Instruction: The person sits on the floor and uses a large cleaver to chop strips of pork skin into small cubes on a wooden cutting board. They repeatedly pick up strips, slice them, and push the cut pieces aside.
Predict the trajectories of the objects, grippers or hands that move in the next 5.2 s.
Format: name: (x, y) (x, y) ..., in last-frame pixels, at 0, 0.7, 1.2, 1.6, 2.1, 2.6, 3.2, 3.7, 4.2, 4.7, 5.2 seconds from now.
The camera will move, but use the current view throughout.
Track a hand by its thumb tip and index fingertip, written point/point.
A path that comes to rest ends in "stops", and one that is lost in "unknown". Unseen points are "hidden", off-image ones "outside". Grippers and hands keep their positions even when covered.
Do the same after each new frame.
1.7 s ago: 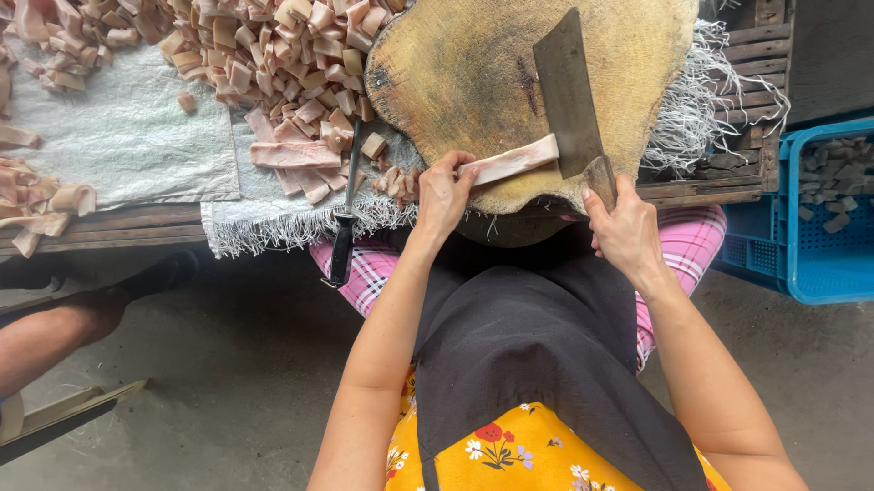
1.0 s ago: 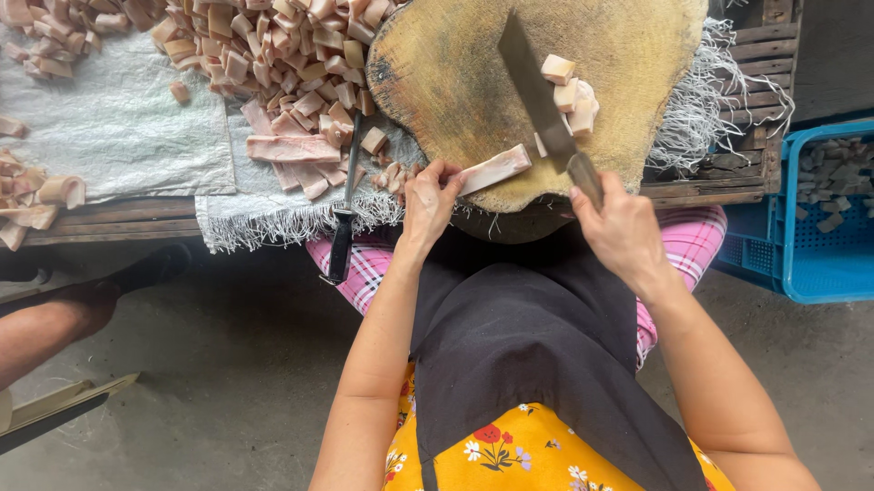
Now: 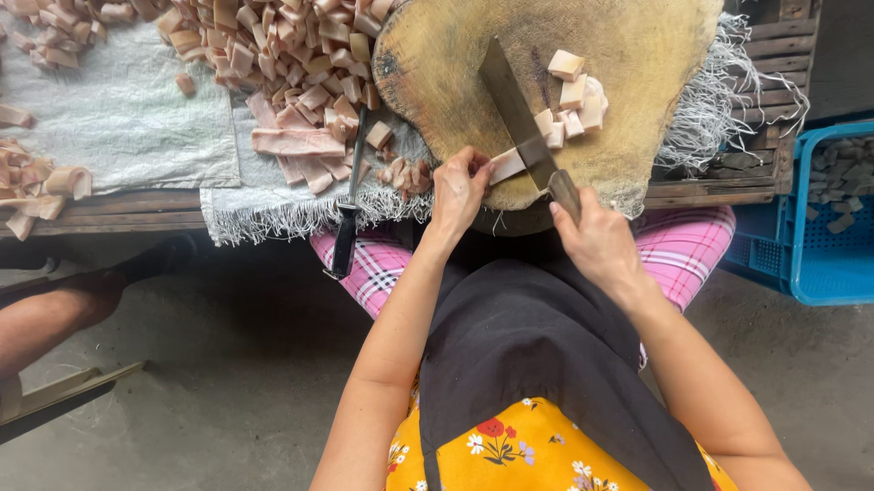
large cleaver: (519, 120) (523, 96) (514, 152) (587, 114) (589, 108) (631, 62) (621, 60) (614, 59) (590, 64) (572, 70) (543, 76)
wide pork skin strip: (298, 142) (298, 142) (298, 142) (286, 136) (499, 148) (517, 164) (508, 162) (506, 163) (516, 157) (511, 162) (505, 167)
left hand: (489, 167)/(485, 165) (470, 165)/(469, 157) (299, 170)/(293, 170) (278, 133)/(268, 130) (457, 153)/(434, 104) (474, 180)/(462, 167) (469, 173)/(463, 164) (475, 171)/(471, 164) (484, 167)/(480, 159) (493, 164)/(490, 158) (494, 162)/(491, 154)
right hand: (550, 212)/(567, 201) (556, 201)/(571, 192) (560, 233)/(578, 221) (598, 207)/(624, 203) (601, 199)/(624, 195) (627, 190)/(655, 173) (613, 186)/(637, 170) (615, 184)/(636, 171) (601, 189)/(619, 180) (589, 192)/(610, 176) (578, 198)/(597, 183)

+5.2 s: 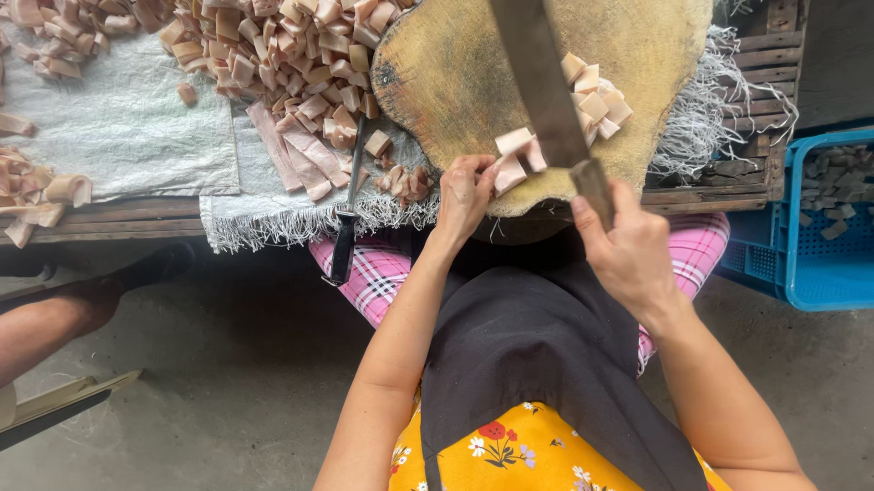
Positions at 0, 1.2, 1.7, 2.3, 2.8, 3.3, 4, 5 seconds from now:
large cleaver: (542, 85) (550, 143) (584, 117) (602, 68) (567, 77) (556, 100) (580, 84) (518, 100)
pork skin strip: (318, 155) (311, 146) (340, 122) (509, 167) (504, 170) (499, 178) (512, 174) (487, 177)
small heap of pork skin cubes: (593, 100) (549, 106) (571, 97) stops
left hand: (494, 168)/(492, 160) (342, 161)/(323, 165) (346, 156)/(353, 159) (469, 181)/(465, 174) (473, 181)/(467, 177) (478, 183)/(477, 178) (493, 178)/(490, 171) (468, 173)/(463, 161)
right hand: (578, 204)/(596, 189) (585, 228)/(604, 216) (598, 206)/(617, 208) (607, 188)/(629, 178) (598, 191)/(619, 175) (588, 200)/(609, 187) (588, 208)/(607, 191) (556, 217)/(569, 200)

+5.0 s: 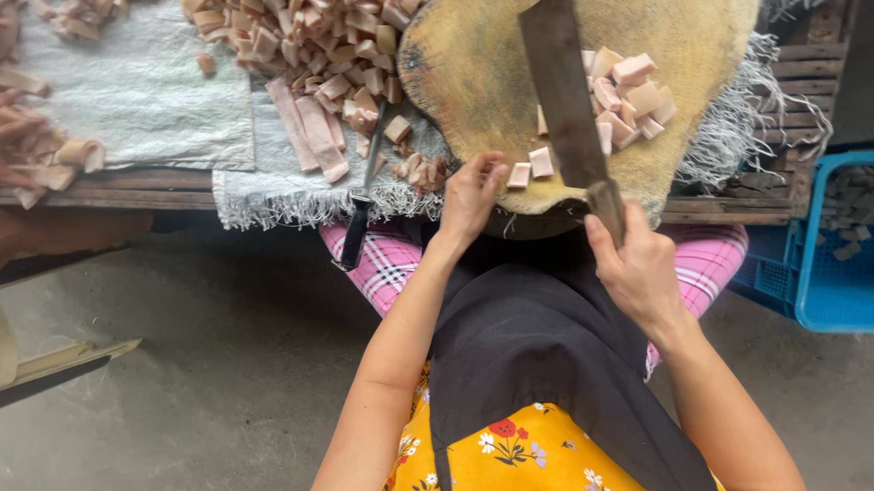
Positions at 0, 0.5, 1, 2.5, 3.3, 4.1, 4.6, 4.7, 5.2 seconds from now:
large cleaver: (565, 98) (587, 148) (607, 125) (644, 77) (559, 128) (597, 81) (569, 112) (590, 75) (555, 110)
pork skin strip: (321, 139) (328, 136) (307, 129) (545, 155) (550, 167) (541, 171) (535, 169) (533, 168) (525, 170)
left hand: (500, 168)/(495, 156) (354, 158)/(326, 161) (278, 146)/(286, 143) (506, 166)/(498, 152) (505, 173)/(502, 164) (516, 170)/(511, 161) (512, 167)/(511, 156) (511, 164)/(512, 151) (519, 172)/(511, 152)
right hand: (591, 222)/(605, 206) (614, 237)/(634, 228) (618, 216)/(643, 224) (652, 193)/(672, 186) (585, 214)/(607, 204) (618, 201)/(634, 194) (597, 215)/(615, 205) (610, 208)/(629, 192) (583, 205)/(597, 203)

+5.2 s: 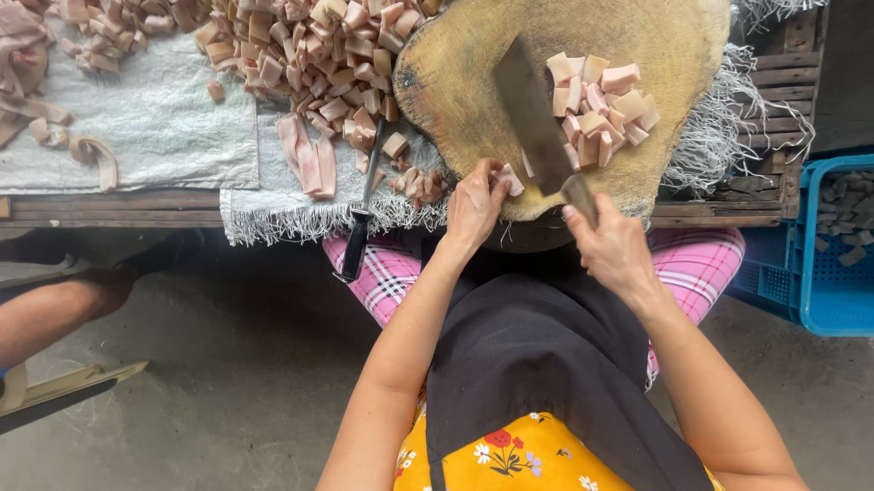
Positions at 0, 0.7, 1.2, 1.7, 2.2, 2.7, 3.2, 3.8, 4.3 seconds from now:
large cleaver: (535, 120) (566, 153) (595, 136) (596, 130) (559, 134) (544, 138) (534, 133) (526, 153) (512, 150)
long pork skin strip: (300, 153) (293, 161) (309, 152) (533, 178) (524, 185) (519, 184) (522, 184) (516, 193) (517, 191)
small heap of pork skin cubes: (599, 106) (578, 115) (610, 120) stops
left hand: (506, 181)/(498, 162) (321, 184)/(297, 182) (312, 140)/(321, 149) (495, 192)/(489, 181) (480, 194)/(474, 186) (486, 190)/(481, 184) (495, 188)/(492, 182) (499, 188)/(495, 185) (501, 182)/(497, 170)
right hand: (568, 209)/(582, 207) (596, 236)/(616, 227) (611, 223)/(634, 224) (616, 217)/(630, 218) (586, 219)/(610, 211) (575, 220)/(597, 211) (567, 221)/(589, 210) (558, 234)/(578, 228) (551, 236)/(573, 227)

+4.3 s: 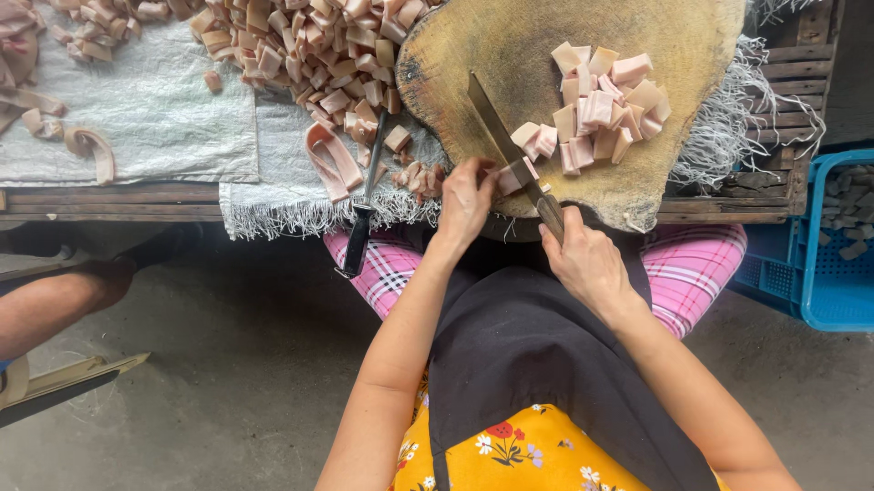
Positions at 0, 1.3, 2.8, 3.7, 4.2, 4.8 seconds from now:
large cleaver: (505, 139) (575, 130) (631, 76) (537, 132) (527, 139) (529, 140)
pork skin strip: (336, 150) (307, 134) (503, 172) (498, 177) (500, 182) (504, 182)
left hand: (494, 172)/(491, 160) (319, 146)/(319, 132) (461, 190)/(457, 183) (467, 184)/(463, 176) (478, 185)/(476, 176) (488, 181)/(489, 172)
right hand: (546, 225)/(567, 216) (596, 216)/(615, 226) (633, 196)/(647, 191) (568, 217)/(585, 213) (559, 222)/(581, 216) (568, 223)/(584, 212)

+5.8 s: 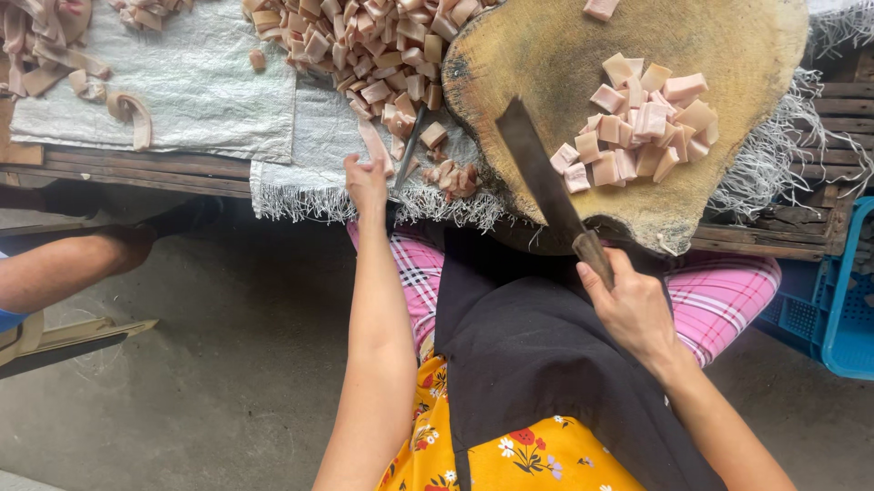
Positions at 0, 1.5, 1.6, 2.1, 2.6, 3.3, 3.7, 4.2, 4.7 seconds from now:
large cleaver: (539, 170) (605, 107) (628, 90) (600, 96) (573, 138) (692, 97) outside outside (632, 25)
short pork skin strip: (374, 146) (557, 174) (559, 171) (556, 176) (549, 185) hidden hidden hidden hidden
small heap of pork skin cubes: (645, 123) (645, 123) (645, 123) (645, 123) (645, 123) (643, 92) outside outside hidden
left hand: (380, 159)/(356, 155) (524, 181)/(518, 173) (528, 179)/(524, 175) (527, 175)/(530, 164) (534, 177)/(532, 170) (649, 154)/(661, 114) outside outside outside
right hand: (584, 266)/(598, 251) (629, 216)/(648, 209) (637, 212)/(655, 202) (622, 223)/(640, 215) (603, 231)/(617, 227) (666, 204)/(693, 199) (544, 95)/(558, 94) (604, 118)/(627, 109) (626, 132)/(655, 143)

